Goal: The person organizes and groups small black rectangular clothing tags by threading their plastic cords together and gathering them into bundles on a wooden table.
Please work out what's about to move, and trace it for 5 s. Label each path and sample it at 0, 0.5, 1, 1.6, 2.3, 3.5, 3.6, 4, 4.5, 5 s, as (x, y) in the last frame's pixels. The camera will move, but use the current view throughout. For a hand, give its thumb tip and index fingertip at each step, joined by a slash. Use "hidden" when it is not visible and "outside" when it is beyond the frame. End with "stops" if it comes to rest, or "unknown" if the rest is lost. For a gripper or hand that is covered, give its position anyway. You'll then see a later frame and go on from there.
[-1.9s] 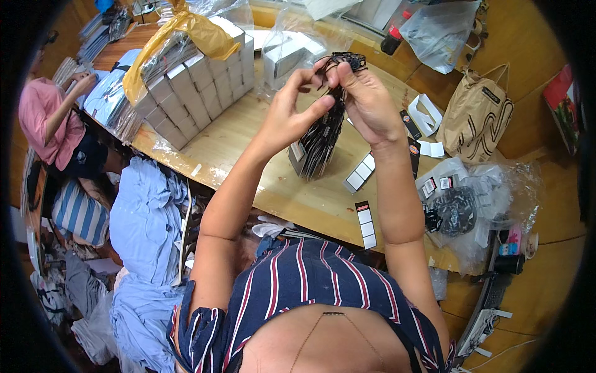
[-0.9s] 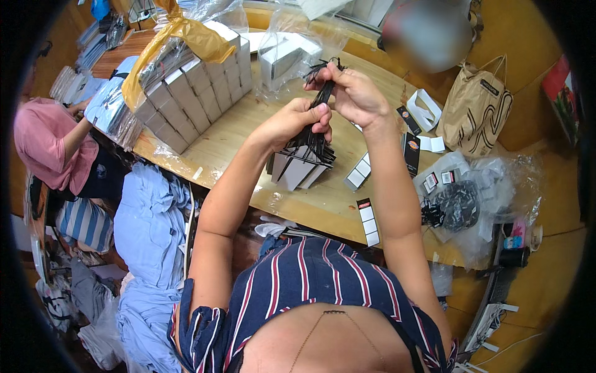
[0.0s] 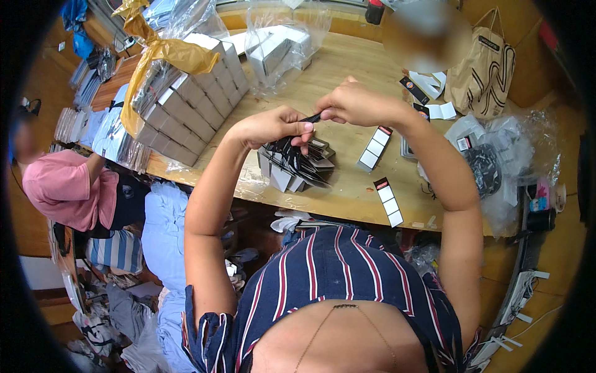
bundle of black clothing tags with cords: (295, 159) (307, 153) (312, 147) (312, 151) (311, 164) (330, 157) (328, 158) (328, 160) (326, 162) (323, 163)
left hand: (315, 127)/(303, 141) (319, 103)/(328, 113) (310, 82)/(318, 96) (299, 73)/(306, 81) (305, 108)/(313, 123) (327, 97)/(333, 113) (327, 99)/(333, 114) (332, 104)/(336, 120) (336, 109)/(336, 126) (339, 115)/(339, 130)
right hand: (326, 117)/(323, 118) (332, 94)/(334, 94) (342, 73)/(338, 63) (306, 104)/(300, 114) (309, 112)/(303, 123) (338, 99)/(339, 97) (336, 100)/(336, 97) (342, 108)/(342, 102) (347, 100)/(346, 94) (361, 103)/(357, 100)

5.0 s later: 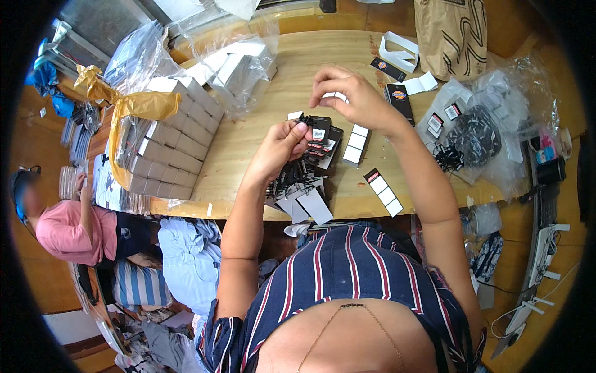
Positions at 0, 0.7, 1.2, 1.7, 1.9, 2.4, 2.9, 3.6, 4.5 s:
bundle of black clothing tags with cords: (302, 173) (301, 174) (301, 174) (303, 169) (304, 169) (298, 166) (289, 159) (296, 155) (276, 159)
left hand: (306, 122)/(310, 137) (305, 124)/(308, 141) (307, 124)/(309, 139) (296, 111)/(304, 127) (301, 115)/(307, 130) (283, 100)/(295, 113) (262, 79)/(270, 91) (305, 126)/(275, 106) (278, 110)/(278, 109)
right hand: (323, 105)/(319, 103) (319, 109)/(320, 111) (320, 124)/(320, 124) (322, 106)/(322, 98) (312, 113)/(310, 106) (322, 92)/(320, 87) (273, 111)/(271, 125) (279, 99)/(279, 108) (264, 60)/(265, 56)

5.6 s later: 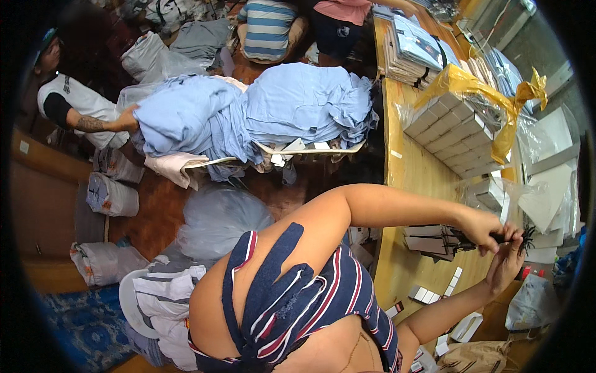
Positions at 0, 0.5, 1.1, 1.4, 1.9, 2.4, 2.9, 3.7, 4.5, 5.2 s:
bundle of black clothing tags with cords: (442, 241) (453, 249) (464, 251) (441, 237) (437, 245) (434, 260) (430, 291) (428, 277) (447, 275) (448, 259)
left hand: (493, 251)/(492, 246) (500, 238)/(493, 244) (511, 233)/(503, 235) (490, 215)/(480, 224) (482, 217)/(469, 228) (483, 230)/(478, 239) (500, 240)/(494, 241) (455, 228)/(460, 214) (486, 247)/(477, 254) (493, 227)/(488, 229)
right hand: (521, 235)/(515, 227) (514, 252)/(517, 246) (501, 238)/(499, 233) (484, 230)/(478, 226) (473, 224)/(465, 227) (465, 237)/(456, 238) (468, 254)/(462, 250) (467, 245)/(466, 244) (503, 248)/(494, 244) (420, 362)/(426, 358)

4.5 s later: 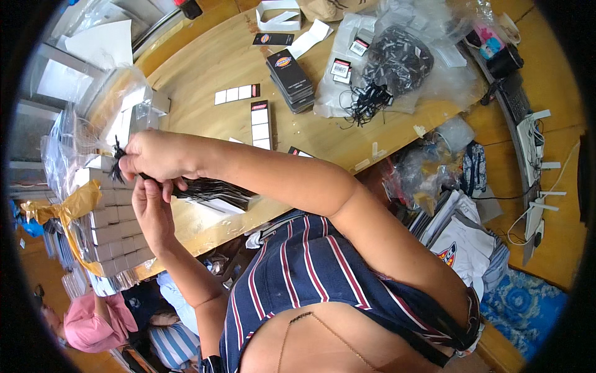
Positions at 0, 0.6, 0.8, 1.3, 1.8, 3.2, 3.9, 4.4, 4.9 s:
bundle of black clothing tags with cords: (207, 191) (197, 193) (198, 195) (206, 188) (207, 185) (181, 186) (174, 200) (165, 210) (161, 212)
thin pale rubber band: hidden hidden hidden (377, 78) (374, 72) (211, 93) (127, 175) (119, 176) (174, 115)
left hand: (146, 179)/(162, 173) (127, 193)/(133, 195) (127, 201)/(131, 204) (130, 194)/(137, 195) (135, 189)/(144, 188) (141, 148)/(146, 154) (125, 180)/(127, 176) (130, 184)/(134, 186) (116, 180)/(130, 185)
right hand: (125, 164)/(134, 177) (354, 54)/(344, 50) (378, 72)/(373, 73) (386, 78)/(385, 80) (380, 76)/(378, 74) (221, 91)/(221, 83) (126, 168)/(123, 165) (123, 162)/(109, 170) (163, 148)/(152, 111)

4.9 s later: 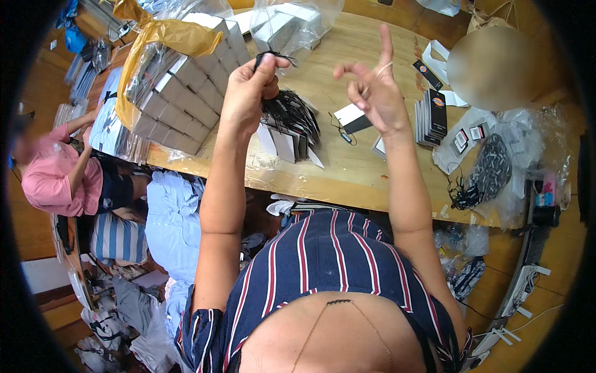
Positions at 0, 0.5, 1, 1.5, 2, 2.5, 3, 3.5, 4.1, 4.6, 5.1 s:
bundle of black clothing tags with cords: (289, 123) (281, 123) (292, 123) (288, 121) (286, 123) (301, 140) (308, 146) (308, 146) (311, 140) (292, 125) (291, 134)
single black and white tag set with cord: (352, 118) (371, 109) (295, 126) hidden hidden hidden hidden hidden hidden hidden hidden
thin pale rubber band: (383, 68) (349, 45) (305, 21) (315, 57) hidden hidden hidden hidden (331, 57) (311, 75) (317, 88)
left hand: (273, 54)/(280, 71) (246, 55)/(262, 65) (272, 53)/(294, 62) (261, 51)/(273, 68) (287, 52)/(286, 70) (252, 73)/(254, 87) (278, 81)/(297, 97) (270, 59)/(277, 67) (297, 49)/(307, 65) (268, 41)/(273, 46) (285, 62)/(284, 77)
right hand: (354, 79)/(356, 42) (336, 117)/(338, 116) (269, 43)/(268, 38) (300, 74)/(290, 65) (275, 78)/(268, 83) (290, 77)/(289, 90) (287, 93)/(291, 109) (298, 108)/(292, 109) (341, 72)/(321, 58) (345, 120)/(341, 122) (357, 99)/(350, 105)

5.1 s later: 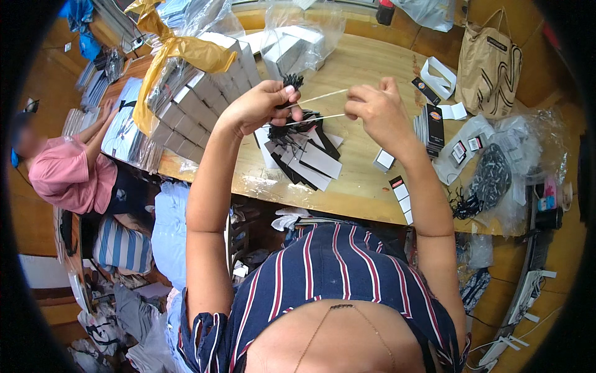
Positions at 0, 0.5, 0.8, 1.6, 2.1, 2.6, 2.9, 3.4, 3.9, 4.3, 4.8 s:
bundle of black clothing tags with cords: (298, 147) (297, 149) (311, 157) (300, 153) (307, 147) (314, 136) (306, 141) (309, 152) (310, 154) (315, 155) (311, 140)
thin pale rubber band: (321, 105) (319, 101) (333, 85) (309, 105) (308, 95) (307, 100) (288, 95) (313, 114) (316, 113) (326, 128) (333, 122)
left hand: (293, 82)/(292, 95) (305, 84)/(311, 89) (311, 120)/(327, 107) (304, 81)/(310, 70) (292, 77)/(303, 90) (292, 104)/(291, 113) (280, 99)/(295, 96) (323, 115)/(325, 103) (321, 111)/(323, 108) (320, 114)/(324, 110) (310, 100)/(315, 96)
right hand: (357, 115)/(351, 120) (323, 104)/(311, 89) (329, 85)/(321, 72) (300, 108)/(291, 99) (302, 95)/(296, 97) (330, 72)/(322, 74) (327, 77)/(317, 79) (320, 79)/(319, 74) (330, 104)/(326, 103) (347, 124)/(346, 121) (355, 122)/(353, 118)

